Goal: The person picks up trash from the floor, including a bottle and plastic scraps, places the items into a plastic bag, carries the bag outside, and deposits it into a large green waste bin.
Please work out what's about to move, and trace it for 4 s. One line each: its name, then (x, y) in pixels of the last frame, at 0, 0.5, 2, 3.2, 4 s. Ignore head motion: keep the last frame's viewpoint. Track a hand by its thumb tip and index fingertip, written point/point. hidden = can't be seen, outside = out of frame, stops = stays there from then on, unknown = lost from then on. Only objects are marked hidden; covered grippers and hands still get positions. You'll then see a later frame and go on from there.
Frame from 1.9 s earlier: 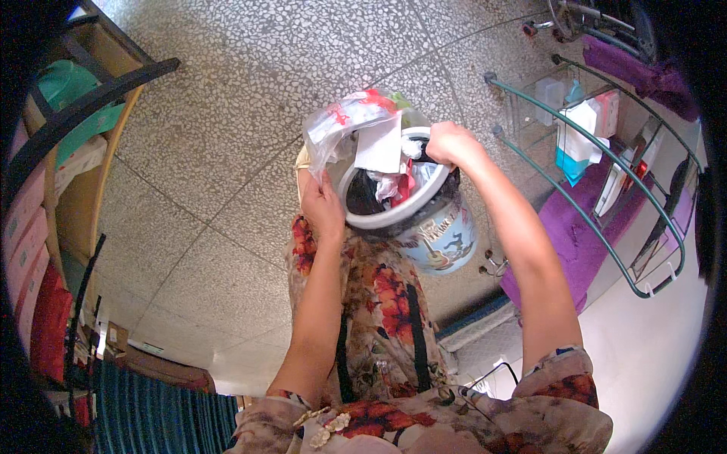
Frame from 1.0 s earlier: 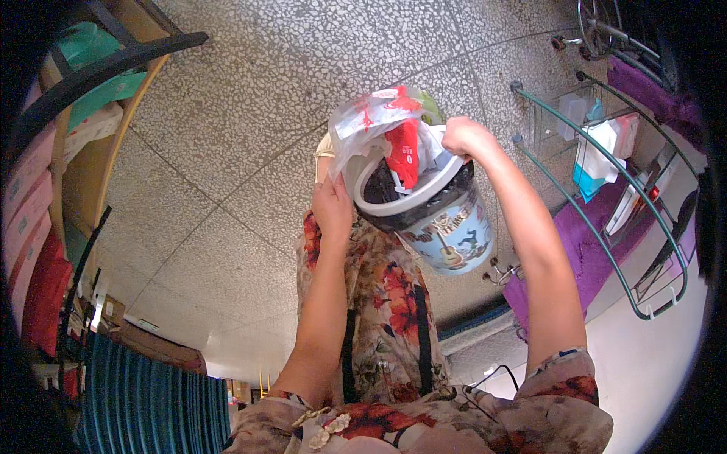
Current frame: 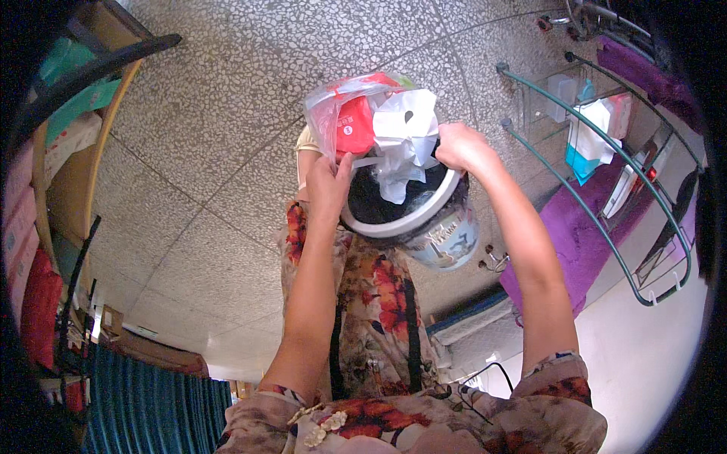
translucent plastic bag with red print: (358, 111) (358, 111) (372, 120) (404, 126) (393, 121)
light blue waste bin with black liner: (411, 202) (410, 201) (419, 208) (476, 176) (463, 180)
red paper package: (354, 125) (347, 129) (358, 126) (383, 129) (374, 125)
crumpled white paper sheet: (403, 136) (381, 135) (398, 107) (424, 127) (408, 120)
crumpled clear plastic wrapper: hidden hidden (438, 225) (474, 162) (438, 149)
left hand: (347, 155)/(338, 167) (330, 153)/(326, 160) (332, 159)/(326, 172) (363, 129)/(365, 143) (344, 118)/(345, 125)
right hand: (445, 147)/(447, 143) (444, 149)/(442, 143) (476, 180)/(466, 156) (466, 213)/(469, 217) (442, 158)/(441, 158)

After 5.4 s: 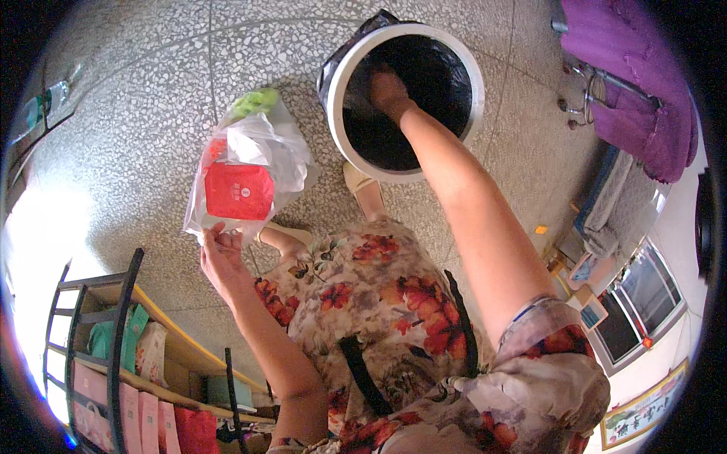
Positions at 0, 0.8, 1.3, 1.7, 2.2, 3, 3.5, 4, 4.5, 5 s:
red paper package: (239, 192) (236, 190) (234, 192) (235, 193) (235, 193) (223, 188) (229, 178) (229, 180) (227, 184) (226, 192)
crumpled clear plastic wrapper: (363, 91) (375, 91) (373, 93) (368, 95) (380, 95) (242, 187) (241, 173) (245, 176) (241, 176) (242, 182)
clear plastic film: hidden hidden hidden hidden hidden (367, 87) (367, 87) (369, 78) (305, 220) (256, 155)
left hand: (204, 230)/(220, 225) (202, 231)/(218, 225) (198, 239)/(215, 232) (204, 232)/(222, 226) (209, 229)/(228, 223) (191, 256)/(209, 232) (181, 248)/(201, 225) (184, 243)/(205, 225) (196, 245)/(218, 222) (190, 259)/(209, 231)
right hand: (369, 87)/(370, 78) (371, 87)/(370, 77) (368, 87)/(369, 74) (369, 86)/(371, 73) (392, 83)/(396, 74) (269, 197)/(283, 150) (363, 94)/(368, 79) (377, 90)/(380, 87) (370, 214)/(375, 210) (358, 145)/(366, 153)

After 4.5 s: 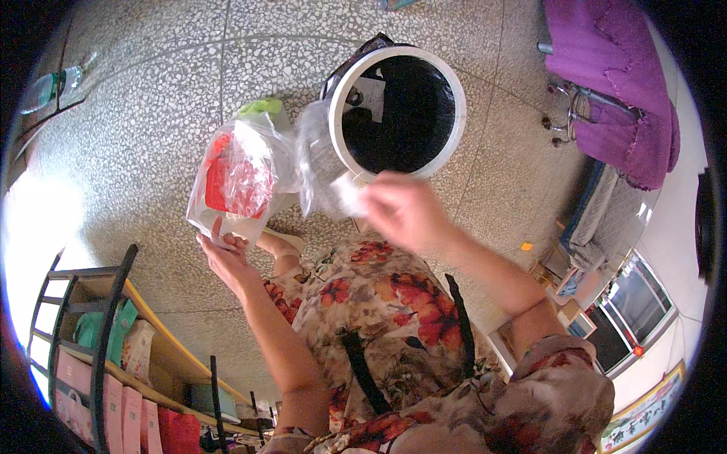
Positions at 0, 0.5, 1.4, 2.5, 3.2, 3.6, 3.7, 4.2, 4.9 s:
translucent plastic bag with red print: (244, 165) (246, 171) (250, 166) (236, 176) (233, 174) stops
clear plastic film: (324, 170) (263, 154) (271, 156) (242, 166) (240, 156) (233, 165) (236, 163) (248, 157) hidden
white face mask packet: (366, 98) (366, 98) (384, 121) (218, 183) stops
left hand: (197, 236)/(220, 218) (190, 249)/(210, 226) (194, 233)/(216, 213) (178, 267)/(199, 256) (174, 261)/(192, 236) (181, 259)/(197, 232) (180, 262)/(197, 235) (177, 259)/(195, 234) (184, 250)/(197, 225)
right hand: (364, 207)/(368, 205) (354, 149)/(361, 157) (409, 130)/(412, 128) (402, 109)/(402, 107) (390, 104)/(393, 102) (396, 117)/(396, 111) (390, 121)/(392, 108) (380, 107)/(383, 99) (253, 197)/(248, 180)

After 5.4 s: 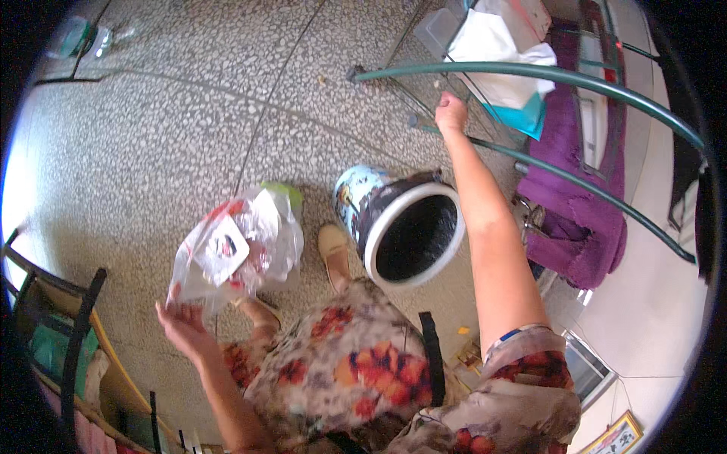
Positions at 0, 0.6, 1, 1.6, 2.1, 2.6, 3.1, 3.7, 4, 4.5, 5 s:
translucent plastic bag with red print: (239, 244) (239, 237) (229, 244) (226, 252) (223, 249) (223, 253) (224, 257) (222, 253) stops
white face mask packet: (223, 250) (223, 247) (216, 245) (214, 252) (213, 246) (211, 255) (213, 254) (211, 250) (212, 255) (207, 253) (208, 250)
small pale scrap: (437, 84) (374, 122) hidden hidden hidden hidden hidden hidden hidden hidden hidden
small brown scrap: (323, 79) (323, 79) (322, 78) (236, 244) hidden hidden hidden hidden hidden hidden hidden
left hand: (157, 305)/(172, 286) (156, 297)/(175, 283) (153, 313)/(175, 299) (172, 303)/(194, 287) (157, 320)/(179, 305) (171, 308)/(193, 290) (169, 317)/(188, 298) (163, 317)/(183, 300) (172, 308)/(190, 291) (163, 323)/(182, 306) (160, 316)/(179, 299)
right hand: (441, 103)/(440, 95) (378, 108)/(376, 107) (324, 77)/(326, 72) (249, 240)/(240, 231) (315, 98)/(320, 89) (276, 171)/(275, 167) (304, 135)/(304, 129) (304, 116)/(310, 110) (265, 211)/(265, 207) (301, 129)/(303, 120) (290, 127)/(294, 122)

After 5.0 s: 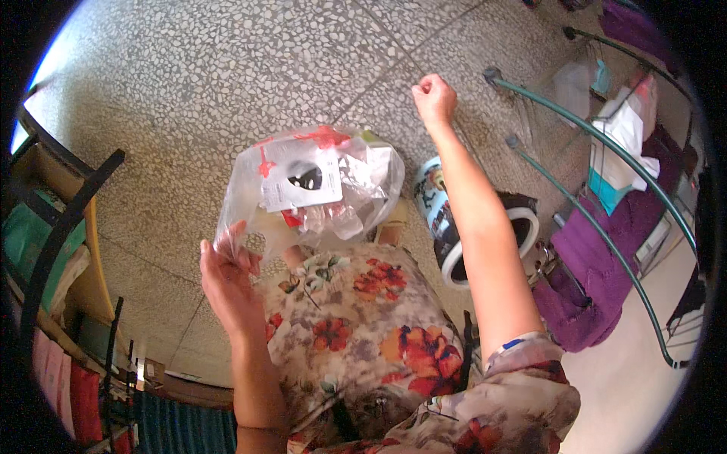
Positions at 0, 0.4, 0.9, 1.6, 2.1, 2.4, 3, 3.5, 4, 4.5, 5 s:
translucent plastic bag with red print: (315, 188) (310, 193) (299, 208) (300, 189) (320, 181) (329, 174) (300, 183) (322, 174) (322, 171) (321, 178) (325, 187)
white face mask packet: (302, 179) (302, 187) (293, 195) (288, 182) (319, 172) (331, 163) (314, 169) (321, 165) (323, 161) (320, 167) (316, 176)
small crumpled white tissue: hidden hidden (247, 215) (253, 203) (257, 196) (258, 193) (279, 202) (447, 104) (421, 96) (405, 217) hidden
left hand: (201, 243)/(235, 226) (210, 245)/(240, 220) (181, 266)/(219, 229) (185, 268)/(220, 229) (182, 272)/(212, 229) (182, 274)/(204, 217) (182, 269)/(199, 228) (180, 256)/(196, 216) (178, 240)/(199, 203) (191, 254)/(211, 218) (242, 236)/(246, 227)
right hand: (414, 88)/(420, 85) (298, 232)/(297, 221) (374, 203)/(388, 200) (283, 215)/(280, 205) (259, 190)/(262, 189) (268, 188)/(273, 184) (289, 194)/(287, 193) (463, 101)/(463, 98) (419, 96)/(423, 94) (409, 217)/(415, 200) (413, 184)/(431, 175)

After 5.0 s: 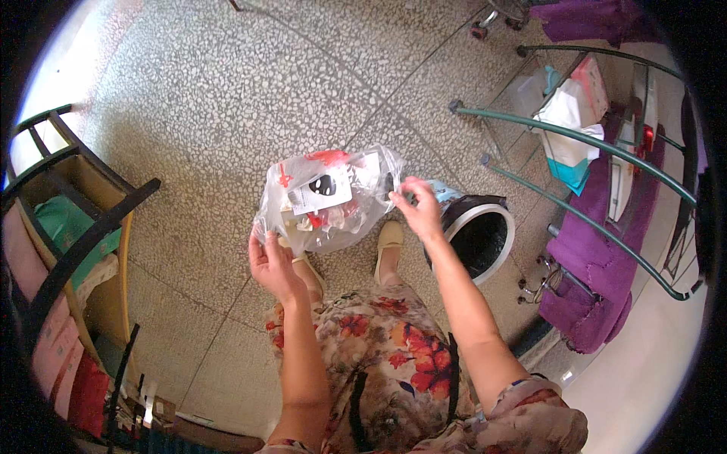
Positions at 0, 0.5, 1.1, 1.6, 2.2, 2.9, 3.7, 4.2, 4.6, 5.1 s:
translucent plastic bag with red print: (327, 199) (310, 234) (180, 331) hidden hidden hidden hidden hidden hidden hidden
white face mask packet: (320, 190) (292, 230) (121, 328) hidden hidden hidden hidden hidden hidden hidden
left hand: (267, 233)/(270, 228) (291, 266)/(281, 258) (164, 341)/(164, 330) unknown
right hand: (394, 196)/(408, 187) (358, 322)/(352, 292) (515, 417)/(519, 405) unknown

